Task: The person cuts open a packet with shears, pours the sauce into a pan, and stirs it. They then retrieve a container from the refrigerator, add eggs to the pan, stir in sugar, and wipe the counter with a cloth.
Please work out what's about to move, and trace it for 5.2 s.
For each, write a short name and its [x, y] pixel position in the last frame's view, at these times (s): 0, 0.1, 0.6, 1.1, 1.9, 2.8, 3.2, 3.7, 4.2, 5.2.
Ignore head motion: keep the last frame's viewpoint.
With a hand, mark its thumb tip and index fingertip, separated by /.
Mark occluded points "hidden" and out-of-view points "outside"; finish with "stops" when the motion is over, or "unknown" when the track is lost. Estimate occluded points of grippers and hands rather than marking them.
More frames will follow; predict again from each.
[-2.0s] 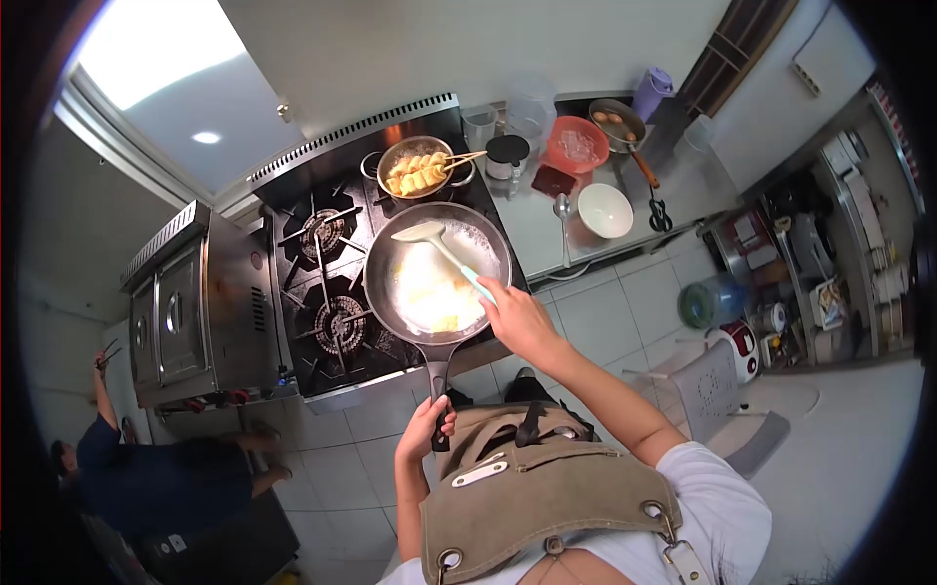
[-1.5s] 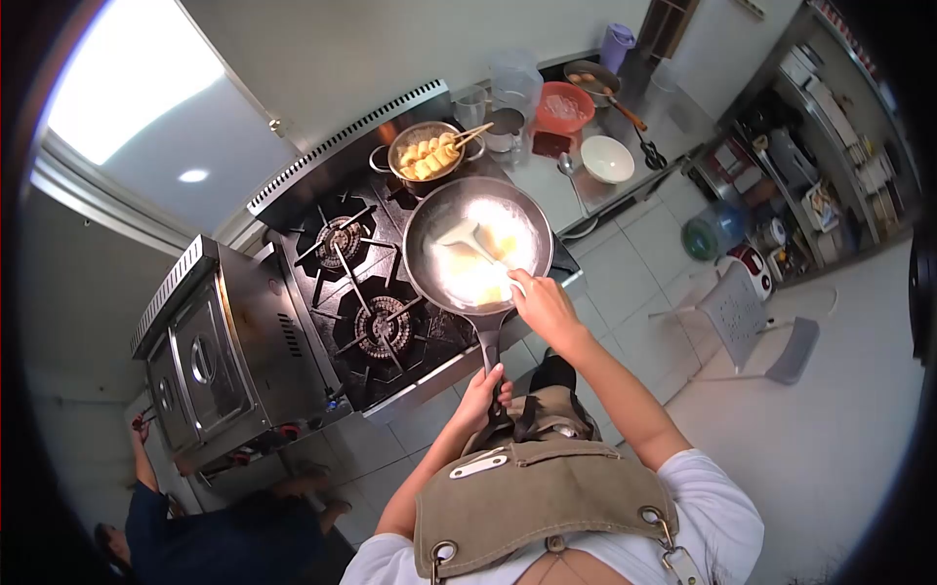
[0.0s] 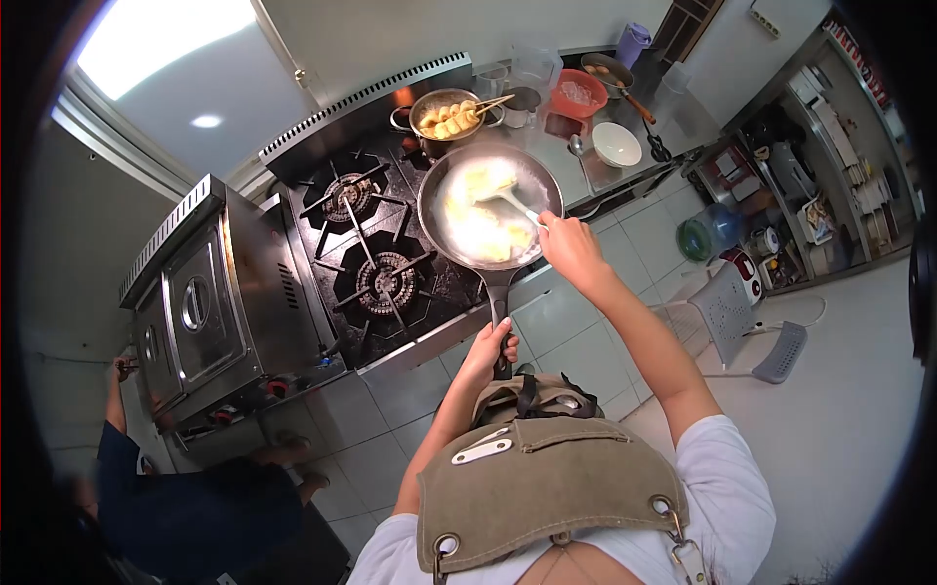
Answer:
spatula with mint green handle: [518, 205] [508, 200] [508, 237] [557, 251] [531, 235] [555, 231] stops
red sauce packet: [564, 126] [564, 126] [564, 126] [564, 126] [564, 126] [559, 127] [556, 120] [655, 107] [678, 153] [674, 157]
left hand: [508, 317]/[509, 330] [508, 317]/[509, 330] [508, 317]/[507, 329] [506, 318]/[508, 332] [506, 322]/[511, 332] [452, 327]/[447, 326] [434, 305]/[421, 302] [644, 121]/[618, 86] [664, 150]/[664, 145] [666, 146]/[667, 137]
right hand: [545, 229]/[547, 224] [535, 228]/[538, 221] [535, 271]/[536, 257] [598, 274]/[598, 266] [557, 276]/[559, 258] [569, 132]/[573, 132] [573, 113]/[572, 114] [664, 108]/[665, 101] [687, 153]/[684, 145] [680, 156]/[679, 157]

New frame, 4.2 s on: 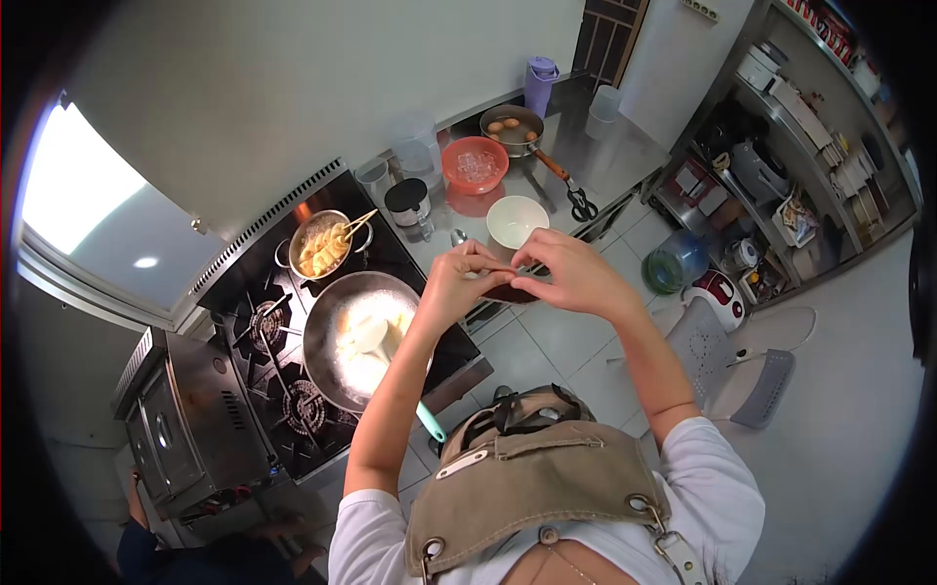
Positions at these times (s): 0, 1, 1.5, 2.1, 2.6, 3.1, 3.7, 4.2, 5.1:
red sauce packet: [508, 288] [491, 307] [507, 289] [531, 280] [523, 237] [469, 247] [385, 299] [350, 340] [304, 371]
black kitchen shears: [580, 202] [580, 202] [580, 202] [580, 202] [580, 202] [580, 202] [577, 202] [575, 196] [399, 434]
left hand: [504, 276]/[506, 266] [491, 281]/[493, 267] [484, 272]/[485, 261] [507, 279]/[506, 271] [478, 254]/[499, 228] [453, 262]/[454, 248] [372, 316]/[381, 298] [341, 359]/[341, 338] [313, 381]/[312, 356]
right hand: [525, 283]/[524, 268] [510, 292]/[518, 288] [541, 292]/[543, 283] [562, 266]/[559, 265] [551, 221]/[546, 219] [565, 203]/[562, 206] [584, 211]/[594, 199] [578, 211]/[588, 204] [399, 480]/[419, 436]

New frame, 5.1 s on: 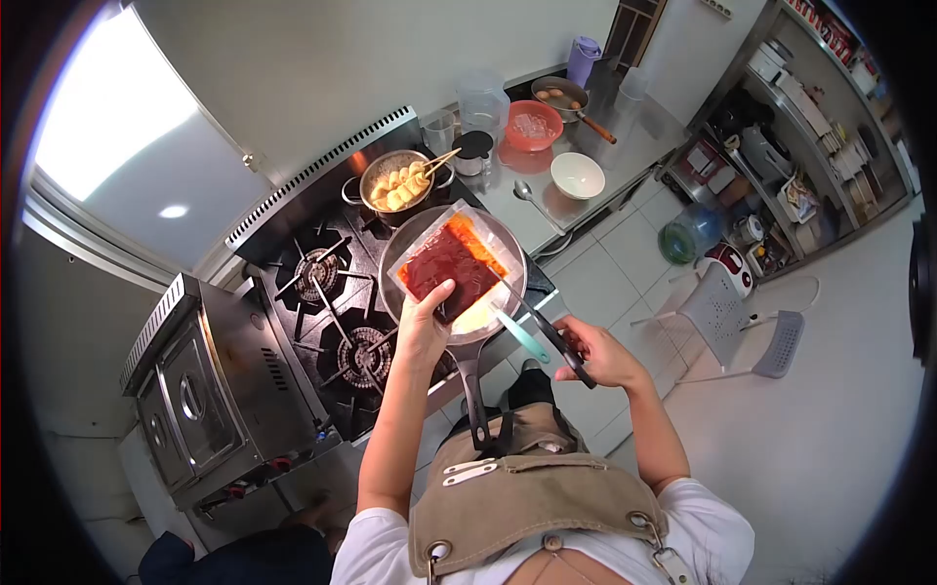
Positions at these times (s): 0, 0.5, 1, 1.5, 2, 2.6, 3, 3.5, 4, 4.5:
red sauce packet: [452, 265] [450, 283] [461, 287] [464, 286] [482, 288] [511, 248] [520, 183] [483, 198] [479, 254] [484, 274]
black kitchen shears: [548, 331] [542, 342] [542, 334] [541, 323] [543, 304] [560, 252] [562, 189] [540, 223] [518, 209] [512, 191]
left hand: [450, 283]/[440, 261] [450, 299]/[440, 270] [461, 303]/[452, 276] [469, 304]/[454, 274] [485, 304]/[472, 273] [516, 260]/[511, 236] [524, 190]/[522, 181] [486, 207]/[484, 191] [471, 255]/[469, 242] [471, 268]/[470, 250]
right hand: [552, 379]/[556, 338] [543, 386]/[545, 350] [545, 377]/[545, 347] [542, 365]/[545, 336] [542, 345]/[547, 320] [559, 288]/[559, 276] [558, 205]/[564, 213] [546, 245]/[557, 229] [523, 219]/[529, 208] [512, 209]/[508, 205]

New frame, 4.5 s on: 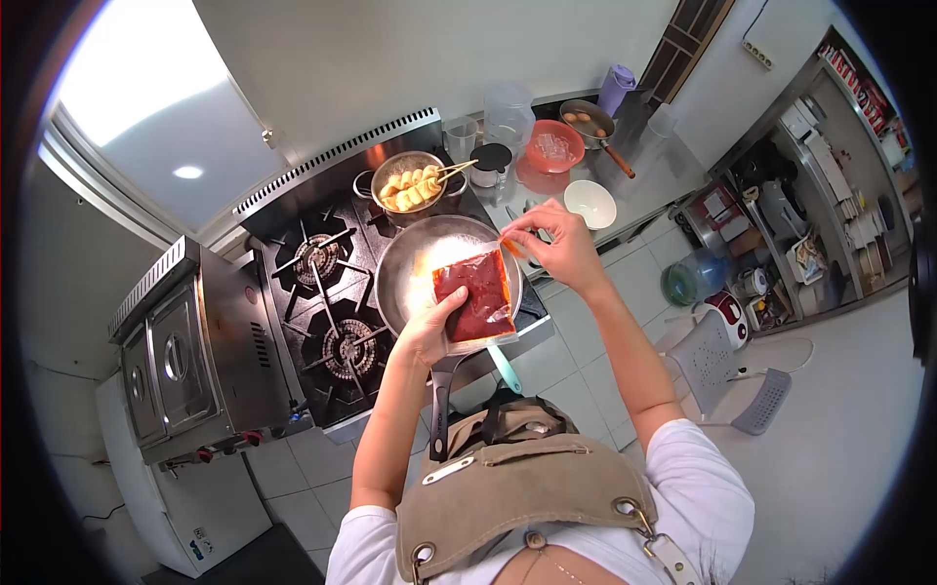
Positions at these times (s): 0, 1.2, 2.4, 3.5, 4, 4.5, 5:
red sauce packet: [474, 295] [424, 257] [426, 246] [434, 237] stops
left hand: [463, 287]/[466, 267] [431, 256]/[422, 249] [425, 241]/[415, 241] [442, 228]/[434, 219] [431, 246]/[414, 241] [422, 254]/[408, 251] [422, 243]/[412, 239]
right hand: [512, 237]/[509, 231] [447, 250]/[442, 235] [446, 233]/[447, 228] [445, 222]/[445, 219] [455, 229]/[452, 224] [457, 239]/[457, 235] [447, 244]/[452, 237]

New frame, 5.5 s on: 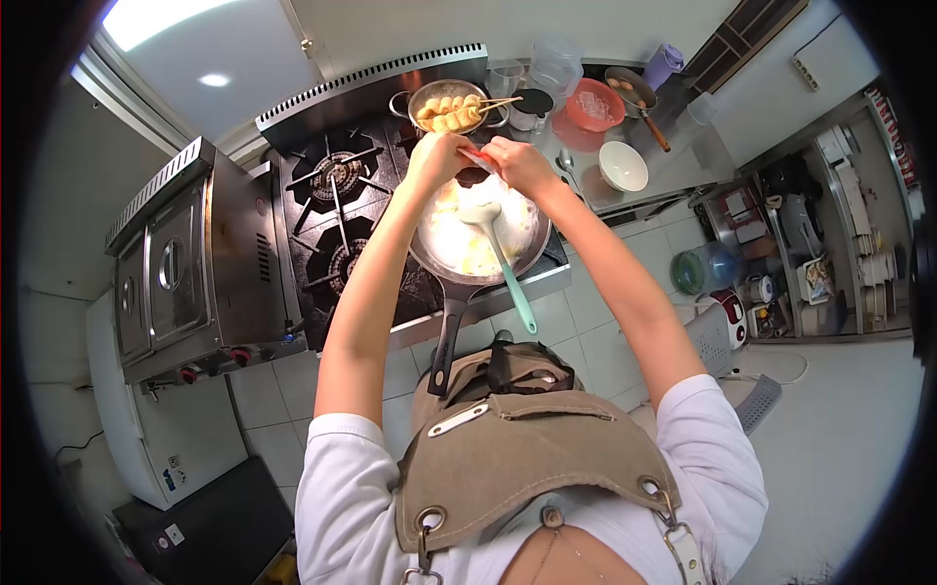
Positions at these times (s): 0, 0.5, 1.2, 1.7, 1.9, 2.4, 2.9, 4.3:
left hand: [476, 163]/[472, 152] [478, 158]/[479, 150] [469, 165]/[473, 159] [463, 170]/[456, 163] [456, 167]/[451, 154] [468, 160]/[471, 151] [466, 162]/[471, 148] [474, 158]/[466, 132]
right hand: [486, 160]/[488, 155] [494, 156]/[492, 154] [487, 161]/[487, 157] [491, 162]/[486, 157] [486, 161]/[485, 156] [486, 157]/[491, 152] [486, 152]/[492, 154] [515, 173]/[515, 169]

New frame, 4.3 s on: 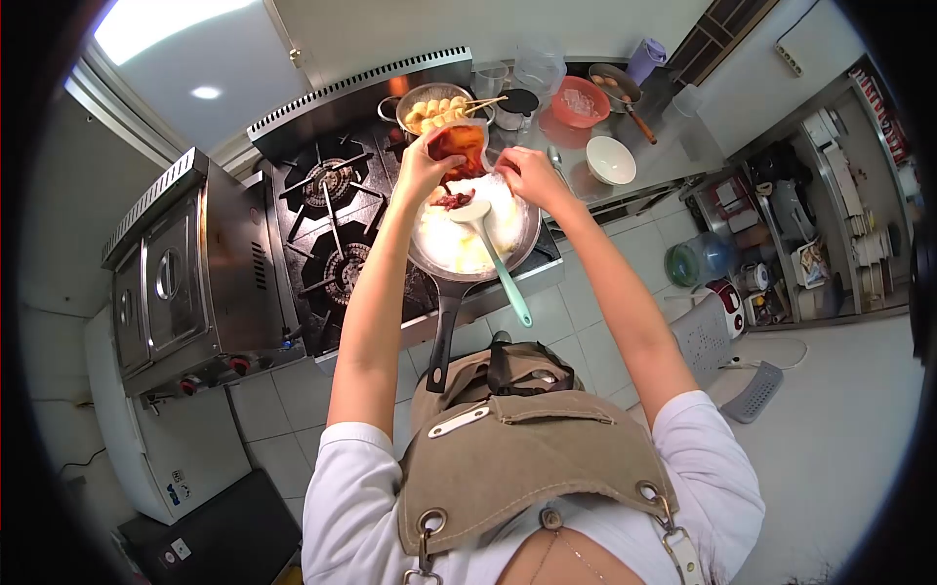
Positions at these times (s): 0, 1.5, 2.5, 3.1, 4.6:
red sauce packet: [458, 151] [470, 168] [454, 193] [455, 189] [451, 181]
left hand: [462, 157]/[453, 132] [469, 162]/[471, 151] [457, 204]/[456, 195] [459, 198]/[452, 190] [469, 195]/[484, 190]
right hand: [502, 169]/[502, 164] [496, 142]/[483, 186] [463, 209]/[461, 219] [471, 206]/[476, 207] [474, 201]/[459, 205]

